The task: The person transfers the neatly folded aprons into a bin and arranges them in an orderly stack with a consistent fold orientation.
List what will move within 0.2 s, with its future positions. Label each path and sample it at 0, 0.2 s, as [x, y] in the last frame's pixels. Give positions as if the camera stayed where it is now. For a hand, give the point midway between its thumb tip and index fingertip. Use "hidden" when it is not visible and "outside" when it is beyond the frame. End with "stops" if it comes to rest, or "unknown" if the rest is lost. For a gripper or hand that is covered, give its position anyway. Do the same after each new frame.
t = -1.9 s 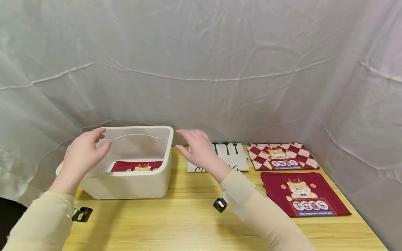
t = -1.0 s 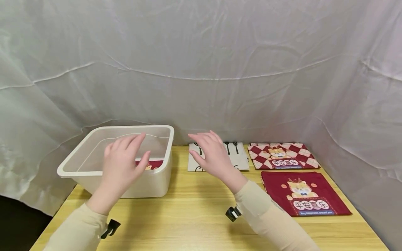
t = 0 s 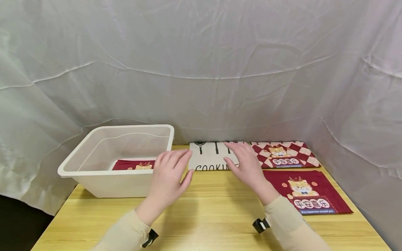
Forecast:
right hand: [226, 151] [233, 153]

